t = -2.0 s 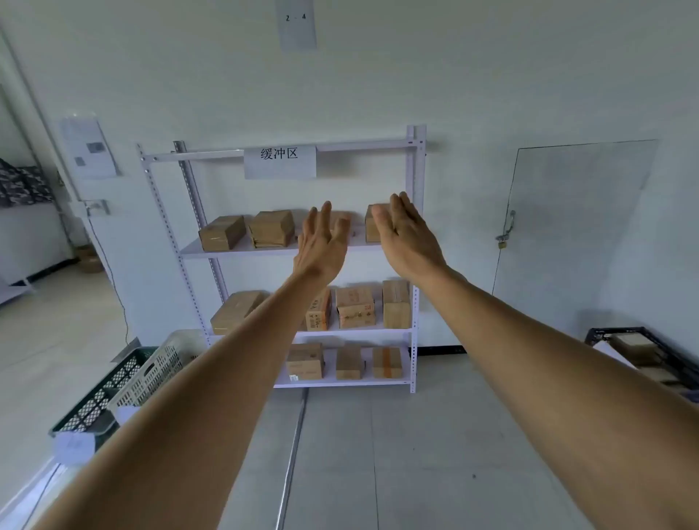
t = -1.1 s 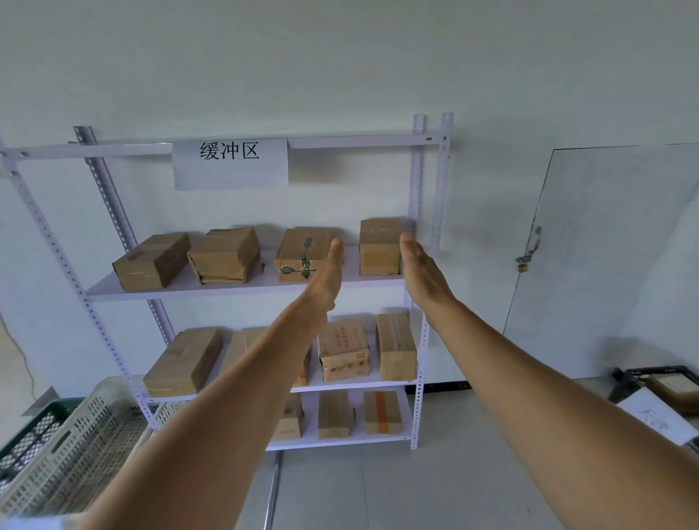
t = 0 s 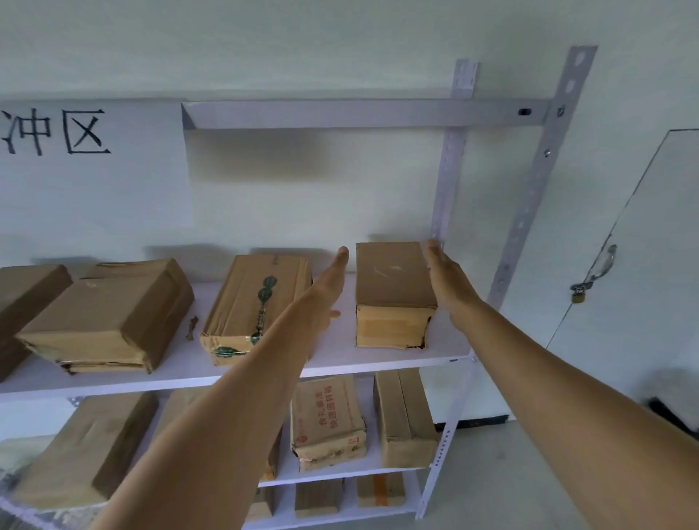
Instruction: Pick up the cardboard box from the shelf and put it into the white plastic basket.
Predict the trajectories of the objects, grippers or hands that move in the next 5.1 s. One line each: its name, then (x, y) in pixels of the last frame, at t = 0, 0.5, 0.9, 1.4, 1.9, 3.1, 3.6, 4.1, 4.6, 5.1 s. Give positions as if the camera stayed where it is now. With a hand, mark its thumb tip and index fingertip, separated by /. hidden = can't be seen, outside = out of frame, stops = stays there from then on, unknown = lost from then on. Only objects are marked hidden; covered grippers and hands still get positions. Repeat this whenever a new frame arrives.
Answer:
cardboard box with 7786 label: (394, 293) (392, 290) (387, 270) (380, 269) (376, 282) (379, 292) (378, 272) (334, 292) (48, 419) outside
left hand: (345, 248)/(340, 268) (351, 249)/(348, 269) (339, 238)/(356, 265) (319, 237)/(344, 262) (329, 254)/(343, 284) (331, 270)/(363, 281) (327, 261)/(359, 258) (253, 290)/(298, 281) outside outside
right hand: (429, 241)/(432, 246) (418, 239)/(423, 252) (425, 229)/(418, 241) (435, 231)/(412, 260) (423, 243)/(404, 264) (421, 270)/(398, 283) (425, 257)/(399, 261) (390, 262)/(361, 277) (155, 340)/(118, 376) outside

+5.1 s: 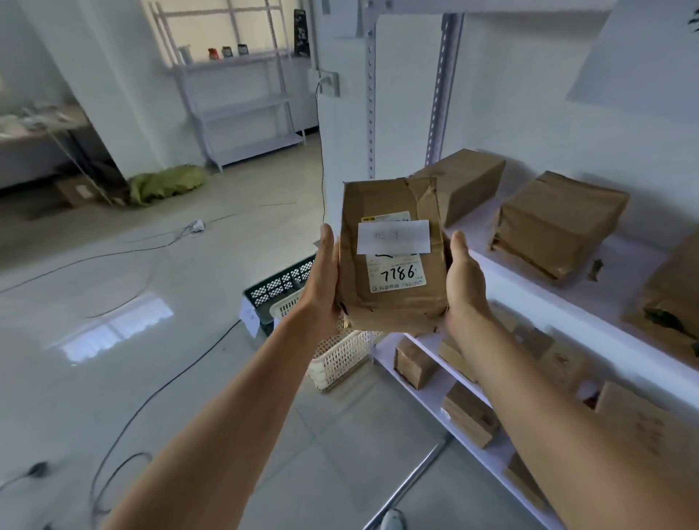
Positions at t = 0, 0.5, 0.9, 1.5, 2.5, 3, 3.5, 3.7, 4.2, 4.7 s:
cardboard box with 7786 label: (393, 256) (313, 220) (275, 201) (284, 190) (335, 260) (346, 284) (349, 290) (349, 291) (335, 273) (335, 273)
left hand: (325, 228)/(366, 235) (259, 205)/(292, 213) (237, 187)/(265, 196) (268, 177)/(288, 187) (330, 257)/(331, 265) (337, 293)/(337, 283) (335, 304)/(338, 299) (336, 305)/(340, 301) (343, 266)/(345, 267) (328, 177)/(338, 182)
right hand: (457, 238)/(425, 256) (357, 207)/(334, 220) (314, 195)/(307, 203) (320, 200)/(327, 207) (345, 267)/(351, 274) (346, 293)/(355, 295) (352, 302)/(360, 305) (352, 302)/(361, 304) (356, 272)/(366, 276) (341, 184)/(356, 184)

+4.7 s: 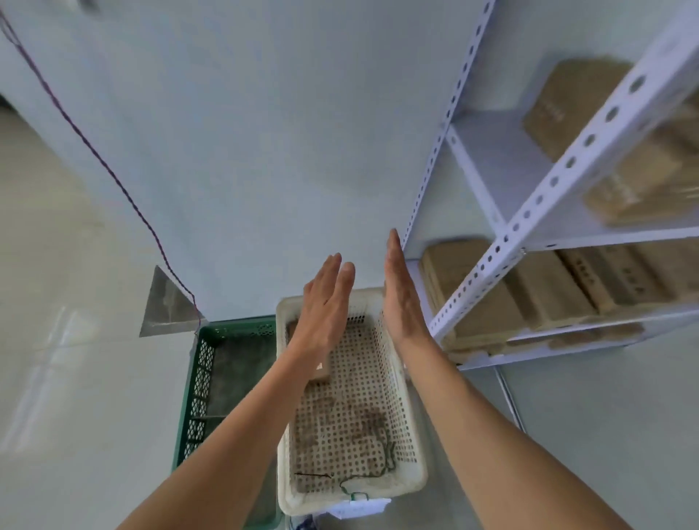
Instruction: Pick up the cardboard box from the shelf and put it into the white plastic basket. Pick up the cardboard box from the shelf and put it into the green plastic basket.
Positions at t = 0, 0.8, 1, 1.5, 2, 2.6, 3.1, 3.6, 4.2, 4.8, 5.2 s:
left hand: (347, 264)/(337, 250) outside outside outside outside outside outside outside outside outside outside
right hand: (388, 254)/(393, 230) outside outside outside outside outside outside outside outside outside outside

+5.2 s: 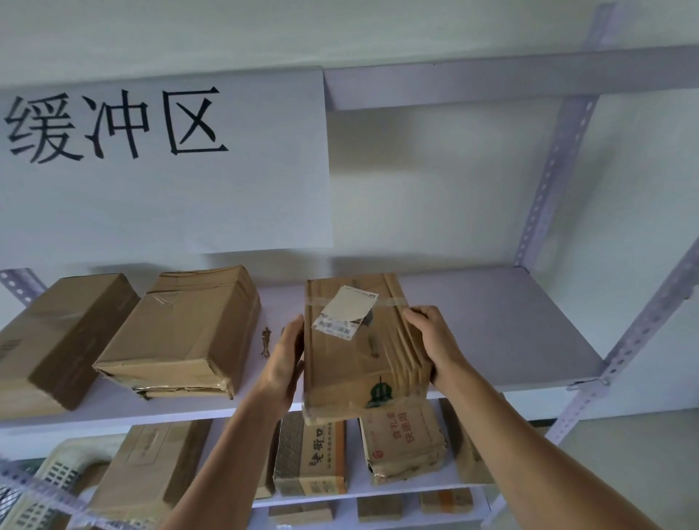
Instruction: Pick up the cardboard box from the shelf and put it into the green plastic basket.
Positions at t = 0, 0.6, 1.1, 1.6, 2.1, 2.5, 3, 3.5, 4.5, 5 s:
flat cardboard box with green-patterned tape: (364, 346) (366, 319) (366, 325) (354, 385) outside outside outside outside outside outside
left hand: (300, 318)/(330, 326) (304, 313)/(319, 302) (310, 321)/(324, 308) (287, 388)/(304, 359) outside/(120, 513) outside outside outside outside outside
right hand: (402, 313)/(403, 317) (417, 300)/(410, 290) (421, 305)/(411, 294) (414, 350)/(397, 336) (281, 505)/(268, 472) outside outside outside outside outside

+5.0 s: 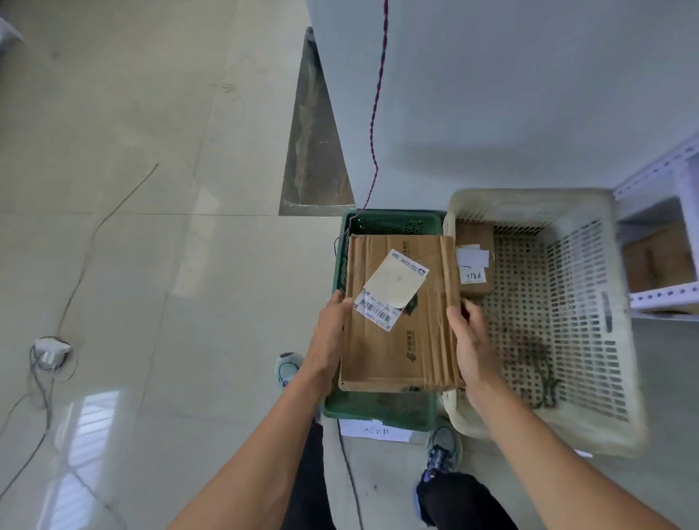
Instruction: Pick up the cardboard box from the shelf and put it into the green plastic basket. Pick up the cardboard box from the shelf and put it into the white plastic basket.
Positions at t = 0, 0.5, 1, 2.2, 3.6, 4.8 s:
flat cardboard box with green-patterned tape: (400, 313) (383, 258) (379, 256) stops
left hand: (359, 303)/(372, 301) (363, 251)/(361, 262) (366, 256)/(358, 260) (388, 231)/(386, 233) unknown
right hand: (448, 307)/(448, 298) (404, 264)/(408, 252) (395, 271)/(404, 257) (410, 246)/(426, 238) unknown

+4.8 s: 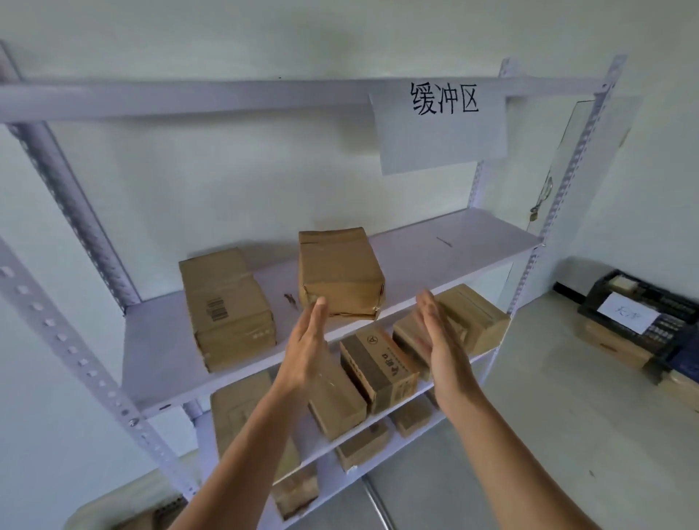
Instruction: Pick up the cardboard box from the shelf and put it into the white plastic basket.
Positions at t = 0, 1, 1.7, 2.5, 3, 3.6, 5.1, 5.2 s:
worn cardboard box with crumpled edges: (340, 271) (340, 271) (351, 244) (352, 236) (354, 257) (353, 269) (381, 337) (376, 352)
left hand: (323, 292)/(320, 290) (298, 228)/(309, 257) (296, 227)/(320, 236) (297, 231)/(313, 237) (293, 251)/(320, 259) (314, 262)/(329, 261) (323, 368)/(331, 340) (314, 392)/(324, 360)
right hand: (427, 305)/(423, 282) (386, 240)/(374, 254) (391, 207)/(374, 223) (391, 214)/(378, 218) (394, 225)/(374, 237) (386, 242)/(368, 250) (426, 304)/(402, 310) (424, 314)/(400, 321)

